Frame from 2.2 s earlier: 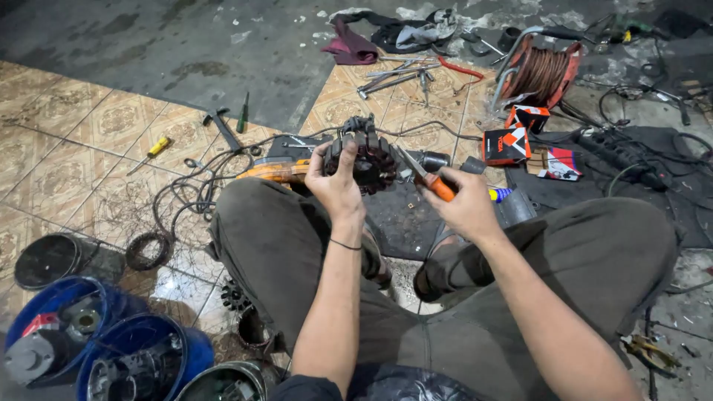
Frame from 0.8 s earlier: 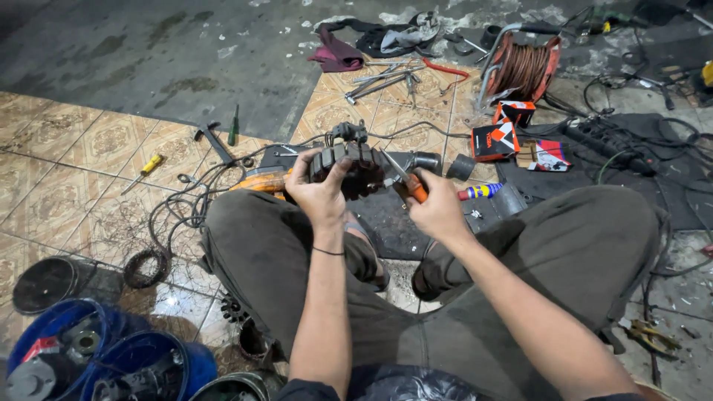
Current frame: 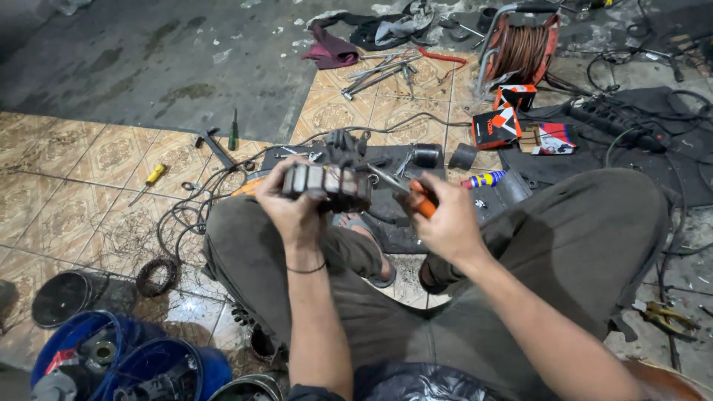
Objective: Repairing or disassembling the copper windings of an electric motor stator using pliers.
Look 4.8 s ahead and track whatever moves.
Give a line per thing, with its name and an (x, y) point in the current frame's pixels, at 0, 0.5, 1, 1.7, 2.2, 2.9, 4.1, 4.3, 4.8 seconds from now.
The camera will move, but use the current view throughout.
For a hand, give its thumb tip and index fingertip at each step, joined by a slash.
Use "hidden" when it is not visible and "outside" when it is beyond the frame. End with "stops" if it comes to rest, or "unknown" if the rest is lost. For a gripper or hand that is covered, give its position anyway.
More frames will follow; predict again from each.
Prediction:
motor stator with copper windings: (328, 185) (319, 187) (359, 158) (376, 151) (367, 159) (376, 163) (392, 194) stops
orange-handled needle-nose pliers: (410, 195) (395, 201) (399, 158) (424, 153) (413, 164) (431, 178) (463, 193) (467, 204) (471, 216)
left hand: (334, 187)/(313, 171) (340, 196)/(310, 170) (319, 172)/(339, 153) (344, 180)/(342, 146) (369, 161)/(350, 145) (373, 165)/(354, 141) (405, 203)/(390, 167) (409, 200)/(392, 174) (416, 202)/(394, 178)
right hand: (411, 215)/(409, 193) (387, 222)/(391, 207) (397, 178)/(401, 163) (418, 169)/(419, 165) (409, 185)/(414, 178) (418, 198)/(422, 187) (456, 207)/(454, 195) (467, 222)/(460, 205) (476, 234)/(458, 203)

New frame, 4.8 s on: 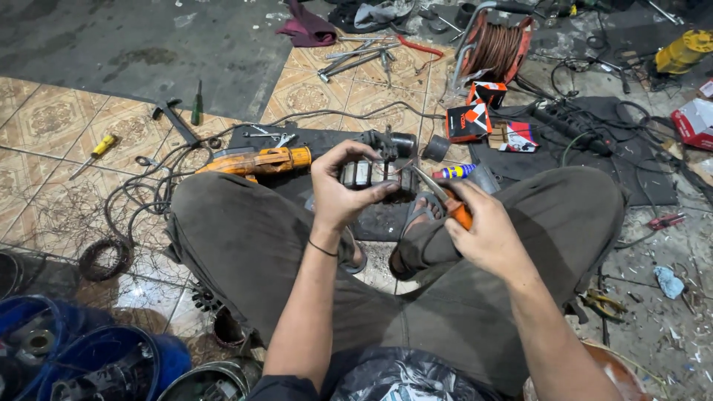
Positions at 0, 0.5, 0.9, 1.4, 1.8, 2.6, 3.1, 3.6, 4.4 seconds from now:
motor stator with copper windings: (377, 178) (378, 178) (380, 182) (391, 188) (385, 179) (382, 180) (383, 181) (386, 180) (358, 169)
orange-handled needle-nose pliers: (450, 203) (453, 204) (447, 222) (462, 204) (458, 186) (455, 196) (448, 197) (443, 184) (492, 164)
left hand: (401, 185)/(380, 160) (404, 188)/(385, 163) (409, 193)/(388, 166) (411, 211)/(403, 169) (404, 192)/(392, 154) (395, 175)/(382, 154) (404, 184)/(389, 164) (407, 189)/(387, 164) (380, 154)/(357, 145)
right hand: (453, 221)/(438, 189) (458, 221)/(444, 189) (452, 250)/(447, 237) (463, 235)/(458, 213) (467, 217)/(458, 184) (462, 218)/(450, 185) (442, 214)/(445, 199) (440, 205)/(442, 183) (479, 182)/(488, 167)

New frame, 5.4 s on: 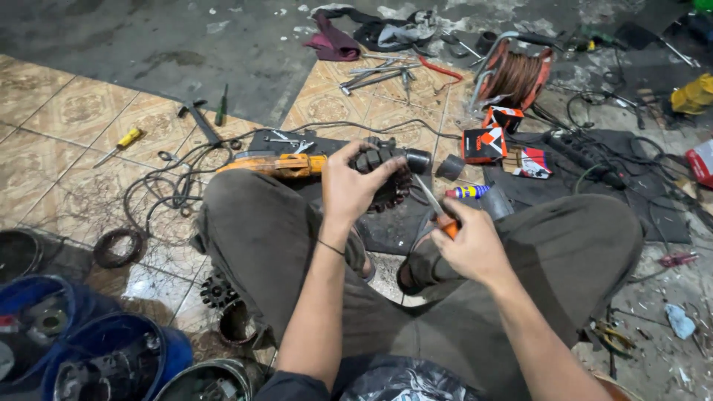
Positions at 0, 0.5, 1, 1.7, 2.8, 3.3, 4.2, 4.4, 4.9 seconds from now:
motor stator with copper windings: (381, 175) (387, 184) (361, 168) (378, 175) (396, 179) (400, 194) (393, 169) (387, 164) (394, 178)
orange-handled needle-nose pliers: (441, 215) (472, 197) (476, 210) (428, 206) (449, 192) (453, 177) (477, 227) (445, 254) (422, 238)
left hand: (400, 164)/(380, 153) (410, 186)/(394, 161) (382, 152)/(360, 144) (397, 166)/(375, 155) (417, 183)/(396, 163) (418, 200)/(403, 176) (414, 167)/(389, 152) (409, 164)/(383, 150) (416, 183)/(393, 162)
right hand: (431, 238)/(442, 229) (464, 217)/(470, 201) (472, 228)/(470, 217) (424, 227)/(430, 221) (436, 208)/(458, 212) (441, 190)/(462, 193) (466, 236)/(475, 238) (434, 265)/(435, 269) (404, 239)/(405, 238)

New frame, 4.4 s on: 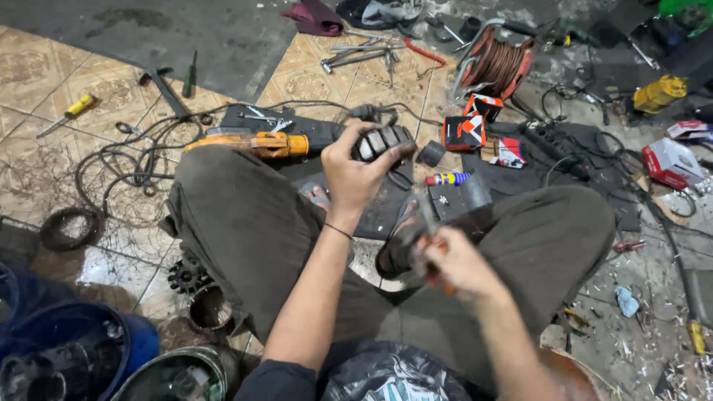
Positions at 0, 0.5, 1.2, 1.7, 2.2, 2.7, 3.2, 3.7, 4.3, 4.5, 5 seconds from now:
motor stator with copper windings: (383, 145) (392, 159) (389, 162) (327, 144) (373, 168) (374, 170) (369, 199) (362, 151) (375, 167) (377, 177) (354, 158)
orange-handled needle-nose pliers: (432, 238) (412, 222) (411, 223) (423, 251) (446, 217) (442, 212) (590, 93) (417, 202) (415, 193) (423, 179) (440, 195)
left hand: (406, 146)/(379, 131) (415, 165)/(391, 143) (415, 160)/(391, 147) (343, 125)/(320, 121) (397, 171)/(379, 148) (400, 172)/(382, 151) (387, 211)/(373, 184) (384, 149)/(359, 132) (399, 176)/(378, 152) (399, 186)/(382, 160) (377, 150)/(356, 135)
right hand: (422, 248)/(422, 253) (394, 223)/(395, 222) (393, 215)/(394, 226) (407, 257)/(408, 259) (446, 238)/(450, 231) (431, 228)/(447, 236) (582, 107)/(585, 109) (406, 208)/(417, 223) (400, 202)/(416, 216) (416, 193)/(427, 194) (432, 204)/(445, 212)

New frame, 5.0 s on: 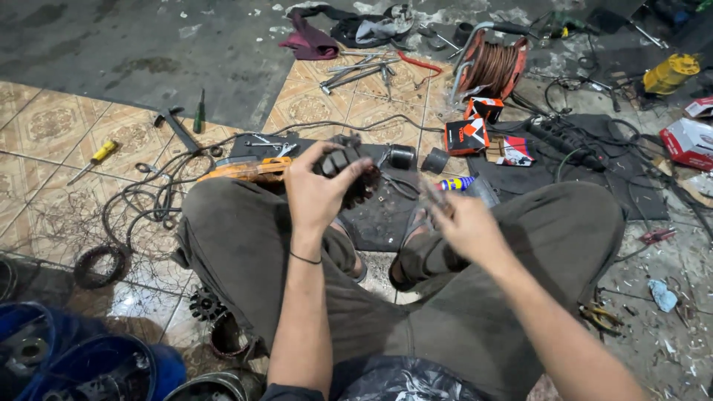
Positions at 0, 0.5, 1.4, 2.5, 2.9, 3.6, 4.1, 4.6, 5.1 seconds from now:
motor stator with copper windings: (348, 174) (340, 175) (344, 197) (355, 203) (357, 203) (361, 205) (361, 205) (378, 216) (378, 202)
orange-handled needle-nose pliers: (439, 203) (464, 181) (415, 225) (405, 216) (396, 217) (396, 212) (405, 216) (431, 195) (442, 260)
left hand: (369, 165)/(348, 152) (364, 162)/(341, 155) (352, 180)/(341, 178) (362, 190)/(346, 186) (371, 192)/(352, 186) (376, 197)/(357, 191) (377, 191)/(358, 184) (397, 213)/(381, 197) (395, 200)/(373, 187)
right hand: (432, 212)/(446, 219) (456, 192)/(474, 199) (405, 241)/(419, 231) (399, 232)/(415, 225) (396, 235)/(402, 214) (394, 224)/(409, 200) (398, 227)/(412, 229) (426, 211)/(433, 208) (433, 274)/(447, 277)

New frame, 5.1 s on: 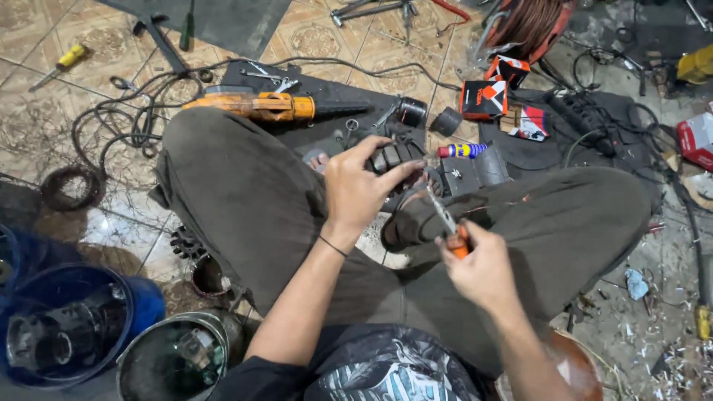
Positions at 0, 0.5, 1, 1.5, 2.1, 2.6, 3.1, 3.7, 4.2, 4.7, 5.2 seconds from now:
motor stator with copper windings: (396, 165) (417, 185) (387, 168) (350, 201) (363, 139) (353, 139) (344, 151) (327, 98) (340, 106) (368, 133) (349, 136)
orange-handled needle-nose pliers: (451, 233) (489, 194) (463, 204) (443, 243) (460, 185) (414, 182) (426, 175) (475, 143) (389, 169) (381, 169) (386, 157)
left hand: (415, 165)/(392, 148) (444, 192)/(420, 169) (411, 174)/(386, 153) (374, 212)/(357, 182) (390, 152)/(373, 125) (376, 149)/(369, 118) (368, 152)/(366, 127) (355, 98)/(329, 72) (367, 117)/(344, 87) (387, 151)/(375, 119) (371, 137)/(362, 116)
right hand: (439, 246)/(455, 251) (488, 205)/(495, 209) (462, 216)/(469, 214) (448, 265)/(453, 254) (473, 202)/(468, 190) (419, 208)/(427, 200) (423, 201)/(435, 189) (465, 156)/(473, 118) (387, 192)/(383, 161) (373, 187)/(377, 184) (375, 169)/(387, 172)

